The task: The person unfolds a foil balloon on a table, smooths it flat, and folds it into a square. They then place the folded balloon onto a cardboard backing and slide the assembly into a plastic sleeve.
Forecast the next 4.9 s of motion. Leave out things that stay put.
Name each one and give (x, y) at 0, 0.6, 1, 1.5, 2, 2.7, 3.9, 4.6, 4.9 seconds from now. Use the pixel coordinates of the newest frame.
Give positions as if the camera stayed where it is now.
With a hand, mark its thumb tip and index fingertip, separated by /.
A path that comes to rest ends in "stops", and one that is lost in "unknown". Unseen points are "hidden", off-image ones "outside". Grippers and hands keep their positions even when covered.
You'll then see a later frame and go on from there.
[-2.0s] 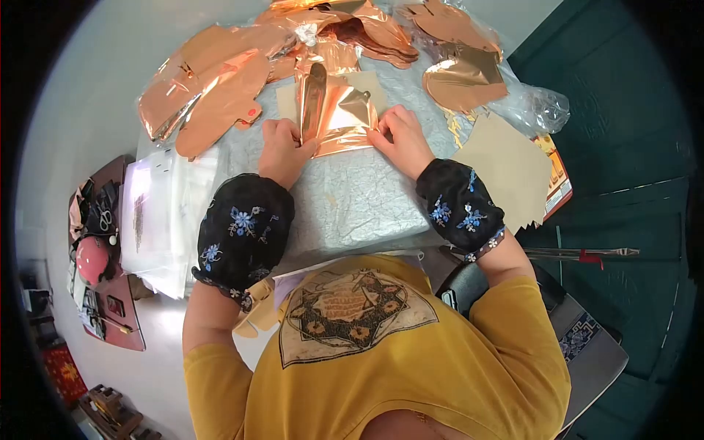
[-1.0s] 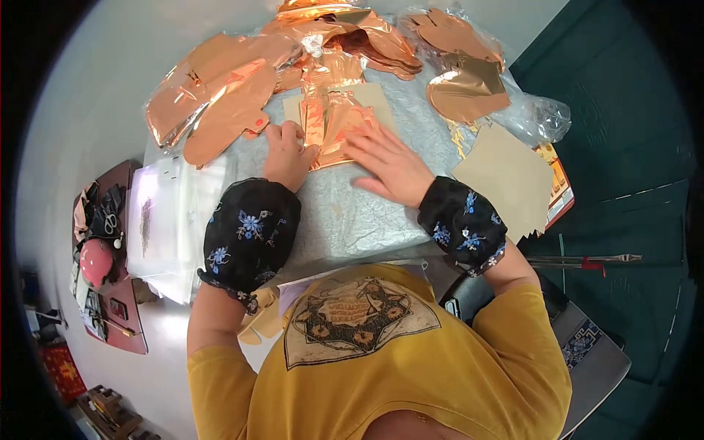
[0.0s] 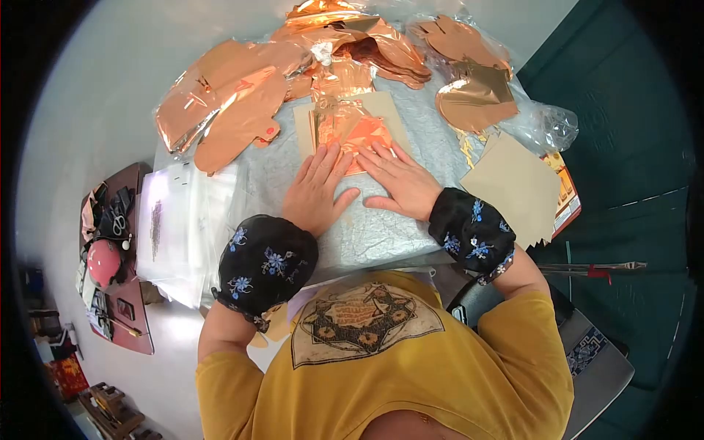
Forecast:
rose-gold foil balloon: (345, 124) (348, 125) (347, 124) (345, 122) (340, 82) stops
tan cardboard sheet: (375, 111) (375, 111) (377, 112) (417, 70) (365, 136) (357, 137) stops
left hand: (354, 193)/(348, 156) (354, 193)/(349, 155) (355, 193)/(348, 156) (355, 192)/(347, 156) (355, 195)/(347, 164) (313, 154)/(312, 134) (319, 123)/(317, 120) (316, 116)/(307, 117) (322, 100)/(310, 97)
right hand: (369, 205)/(361, 155) (400, 156)/(406, 123) (393, 127)/(402, 123) (455, 87)/(456, 88) (410, 134)/(419, 127) (355, 143)/(350, 125) (354, 155)/(343, 134) stops

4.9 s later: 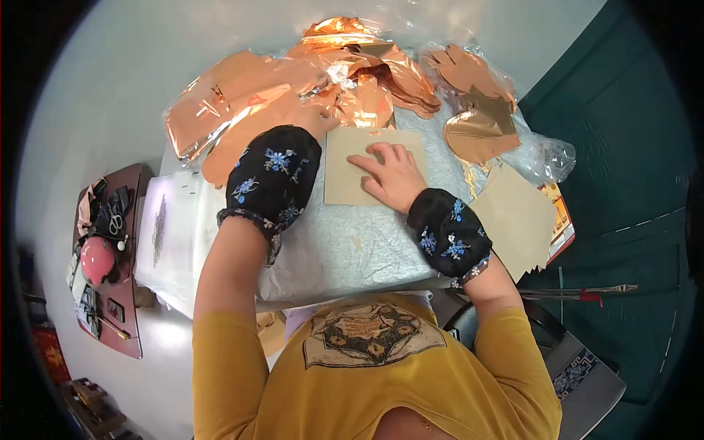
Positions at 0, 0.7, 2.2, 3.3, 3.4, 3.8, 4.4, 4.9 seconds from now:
rose-gold foil balloon: (363, 108) (366, 111) (372, 102) (374, 153) (376, 153) (368, 149) (368, 105) (367, 104)
tan cardboard sheet: (374, 167) (356, 200) stops
left hand: (336, 124)/(324, 119) (339, 125)/(327, 114) (340, 126)/(346, 113) (335, 170)/(352, 156) (336, 170)/(354, 154) (334, 149)/(342, 117) (339, 127)/(330, 127) (341, 129)/(327, 127)
right hand: (369, 181)/(355, 159) (369, 190)/(354, 167) (371, 190)/(354, 164) (365, 190)/(363, 170) (364, 188)/(364, 168) (371, 195)/(366, 176) (370, 191)/(353, 162) (369, 191)/(352, 163)

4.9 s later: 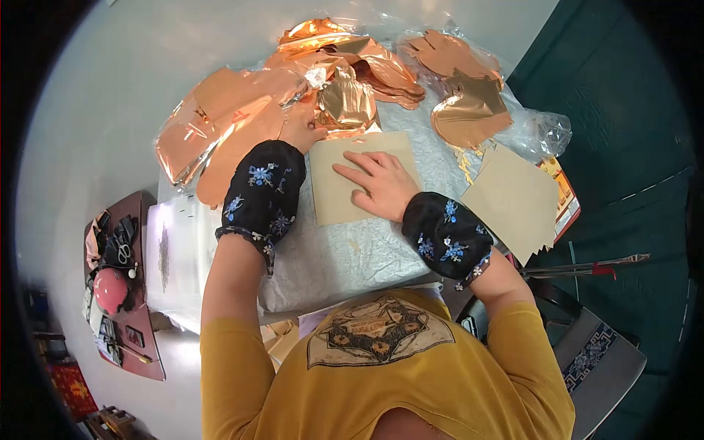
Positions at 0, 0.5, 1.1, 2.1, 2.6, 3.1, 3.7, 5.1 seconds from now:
rose-gold foil balloon: (347, 104) (347, 103) (355, 159) (356, 158) (358, 158) (354, 155) (355, 157) (354, 162)
left hand: (326, 132)/(312, 132) (326, 135)/(322, 132) (318, 167)/(334, 142) (326, 172)/(331, 154) (343, 164)/(334, 151) (338, 163)/(329, 151) (328, 156)/(334, 137) (344, 171)/(344, 152)
right hand: (361, 192)/(339, 166) (357, 193)/(339, 169) (352, 196)/(349, 177) (351, 195)/(349, 175) (354, 196)/(350, 178) (354, 194)/(355, 166) (354, 188)/(352, 166) (360, 162)/(360, 136)

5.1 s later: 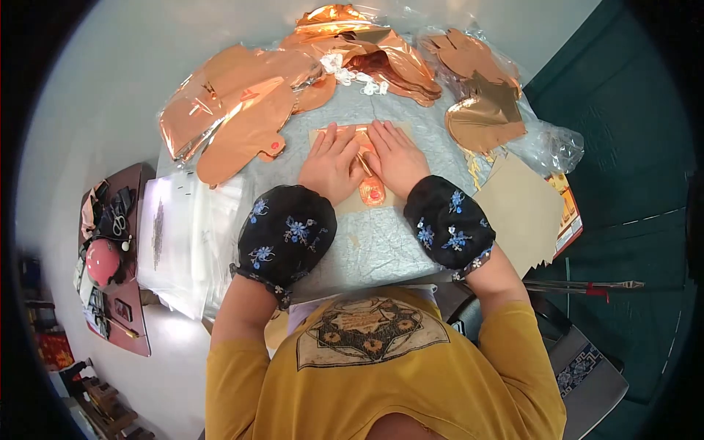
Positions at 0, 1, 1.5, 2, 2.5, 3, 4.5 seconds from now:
rose-gold foil balloon: (363, 154) (367, 157) (369, 158) (370, 162) (368, 164) (357, 163) (350, 169)
tan cardboard sheet: (355, 198) (355, 198) (396, 192) (416, 243) (496, 195) stops
right hand: (369, 155)/(372, 128) (387, 171)/(388, 139) (411, 222)/(409, 187) (469, 289)/(462, 275) (504, 240)/(499, 226) (377, 200)/(372, 187) (364, 207)/(367, 197)

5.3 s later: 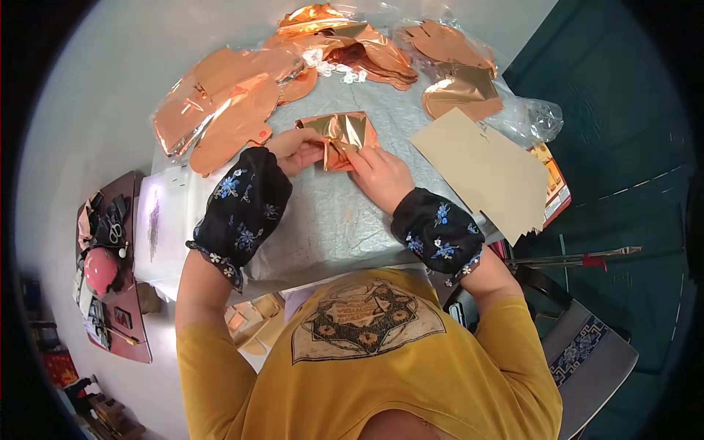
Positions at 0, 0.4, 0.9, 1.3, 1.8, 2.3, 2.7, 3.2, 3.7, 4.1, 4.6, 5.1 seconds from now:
rose-gold foil balloon: (341, 139) (440, 144) (499, 162) (520, 172) (405, 161) (425, 161) (437, 158) (441, 162) (436, 157) (381, 168) (376, 167) (374, 165)
tan cardboard sheet: (482, 169) (482, 169) (457, 159) (448, 163) (358, 166) (374, 157) (374, 157) (372, 173) (357, 162) stops
small white plastic clip: hidden hidden hidden hidden hidden hidden (363, 146) (363, 158) (368, 174) hidden hidden hidden
left hand: (320, 127)/(321, 130) (342, 119)/(341, 134) (439, 186)/(448, 166) (418, 212)/(437, 183) (348, 217)/(357, 189) (364, 78)/(361, 73) (359, 141)/(357, 139) (343, 162)/(356, 137) (354, 186)/(350, 178) (308, 166)/(313, 155) (377, 188)/(380, 158) (373, 185)/(377, 160)
right hand: (350, 173)/(351, 152) (458, 149)/(451, 155) (517, 177)/(509, 174) (534, 192)/(526, 185) (436, 173)/(424, 172) (451, 175)/(439, 173) (463, 174)/(453, 172) (465, 179)/(458, 175) (462, 169)/(454, 166) (412, 175)/(403, 177) (398, 176)/(389, 179) (391, 177)/(384, 178)

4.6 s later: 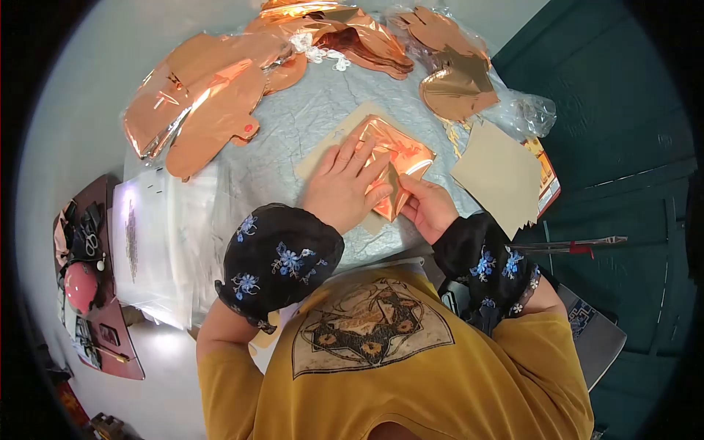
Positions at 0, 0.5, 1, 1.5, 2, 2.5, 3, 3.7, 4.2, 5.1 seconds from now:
left hand: (384, 189)/(386, 156) (378, 184)/(381, 157) (384, 195)/(389, 159) (385, 200)/(393, 159) (385, 199)/(391, 160) (387, 200)/(393, 155) (388, 199)/(388, 148) (385, 206)/(392, 164) (383, 219)/(395, 174) (382, 222)/(395, 173)
right hand: (404, 175)/(393, 177) (396, 175)/(386, 175) (403, 184)/(400, 199) (379, 126)/(384, 122) (378, 114)/(382, 117) (373, 120)/(370, 121) (370, 115)/(373, 115) (368, 118)/(370, 112) (372, 114)/(373, 111) (434, 155)/(433, 146)

